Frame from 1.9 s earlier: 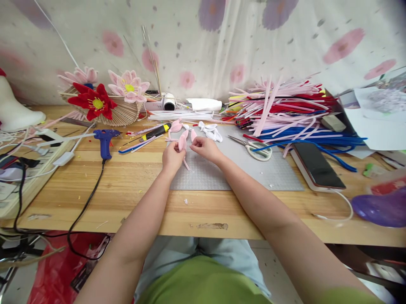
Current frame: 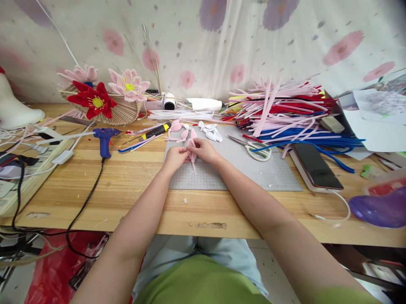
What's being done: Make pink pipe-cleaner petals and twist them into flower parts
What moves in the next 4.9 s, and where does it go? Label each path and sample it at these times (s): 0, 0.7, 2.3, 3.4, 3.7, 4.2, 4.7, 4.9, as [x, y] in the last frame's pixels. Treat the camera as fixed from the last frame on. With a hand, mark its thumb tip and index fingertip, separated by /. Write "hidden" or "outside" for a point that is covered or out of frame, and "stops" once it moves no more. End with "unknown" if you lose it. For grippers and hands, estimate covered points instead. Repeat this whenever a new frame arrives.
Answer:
pink pipe-cleaner petal with stem: [192, 149] [190, 149] [186, 146] [189, 142] [189, 141] [190, 142] stops

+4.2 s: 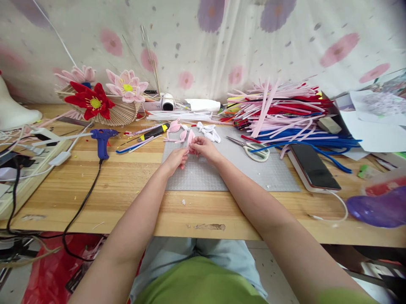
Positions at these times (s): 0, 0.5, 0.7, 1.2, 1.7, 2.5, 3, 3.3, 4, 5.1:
pink pipe-cleaner petal with stem: [189, 143] [188, 141] [190, 144] [191, 146] [191, 146] [192, 149] stops
left hand: [192, 148]/[190, 154] [192, 150]/[193, 150] [191, 153]/[190, 153] [192, 152]/[194, 156] [192, 148]/[197, 154] [194, 152]/[197, 155] [193, 154]/[196, 157] [190, 147]/[199, 154] [192, 148]/[193, 149] [192, 146]/[195, 149]
right hand: [188, 145]/[192, 145] [187, 147]/[191, 145] [189, 143]/[190, 142] [187, 144]/[189, 150] [188, 146]/[188, 148] [185, 146]/[192, 152] [192, 137]/[194, 143] [195, 134]/[196, 141] [190, 137]/[194, 143] [190, 142]/[187, 146]

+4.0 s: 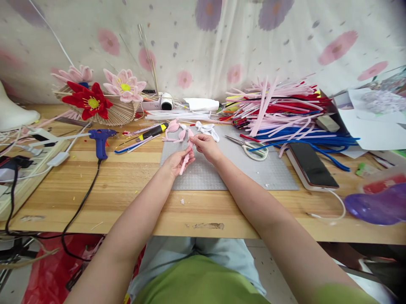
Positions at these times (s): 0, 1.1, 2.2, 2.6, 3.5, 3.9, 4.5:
pink pipe-cleaner petal with stem: [188, 152] [190, 151] [190, 151] [191, 151] [191, 148] [189, 147] [188, 144]
left hand: [191, 147]/[192, 148] [191, 145]/[194, 148] [196, 156]/[194, 155] [196, 154]/[197, 155] [194, 152]/[193, 154] [196, 155]/[196, 156] [195, 154]/[187, 144]
right hand: [189, 136]/[193, 143] [188, 142]/[186, 146] [185, 151]/[183, 150] [185, 147]/[183, 150] [185, 145]/[186, 149] [185, 146]/[187, 150] [188, 142]/[195, 147]

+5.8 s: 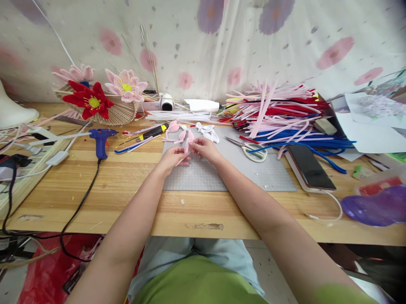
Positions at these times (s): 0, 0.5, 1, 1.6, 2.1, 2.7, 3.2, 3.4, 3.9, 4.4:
pink pipe-cleaner petal with stem: [188, 145] [186, 151] [186, 151] [187, 147] [187, 149] [180, 146] stops
blue hot glue gun: [100, 139] [100, 136] [99, 133] [223, 130] [221, 146] [207, 144] [203, 147] stops
right hand: [188, 143]/[192, 147] [198, 140]/[196, 137] [192, 150]/[190, 148] [211, 136]/[210, 134] [215, 153]/[217, 155] [200, 149]/[205, 152] [197, 153]/[202, 154] stops

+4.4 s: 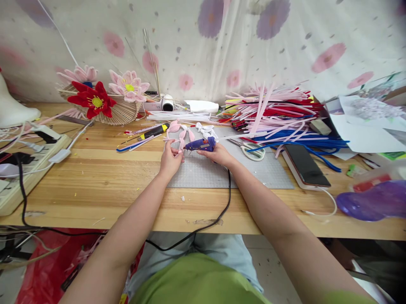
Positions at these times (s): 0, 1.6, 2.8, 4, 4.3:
blue hot glue gun: [203, 145] [217, 134] hidden [103, 137] [103, 137]
right hand: [197, 152]/[200, 151] [215, 140]/[211, 148] [200, 143]/[202, 131] [198, 148]/[196, 146] [189, 154]/[184, 147]

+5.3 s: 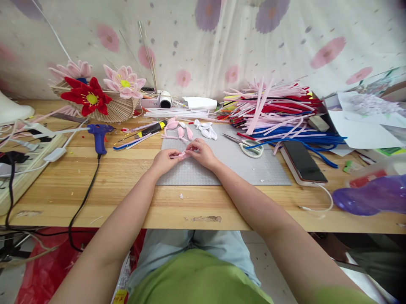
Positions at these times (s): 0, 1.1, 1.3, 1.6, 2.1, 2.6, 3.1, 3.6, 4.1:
pink pipe-cleaner petal with stem: [183, 155] [187, 148] [187, 145] [191, 146] [190, 147] [190, 143] stops
left hand: [184, 158]/[182, 157] [183, 152]/[184, 152] [185, 150]/[184, 149] [188, 151]/[186, 150] [189, 152]/[186, 151] [183, 150]/[185, 152] [190, 150]/[190, 152] stops
right hand: [186, 151]/[187, 152] [192, 139]/[193, 142] [191, 143]/[190, 141] [190, 144]/[192, 141] [195, 135]/[192, 139] [185, 143]/[190, 142] [186, 145]/[191, 141] [188, 141]/[193, 140] [183, 143]/[186, 140]

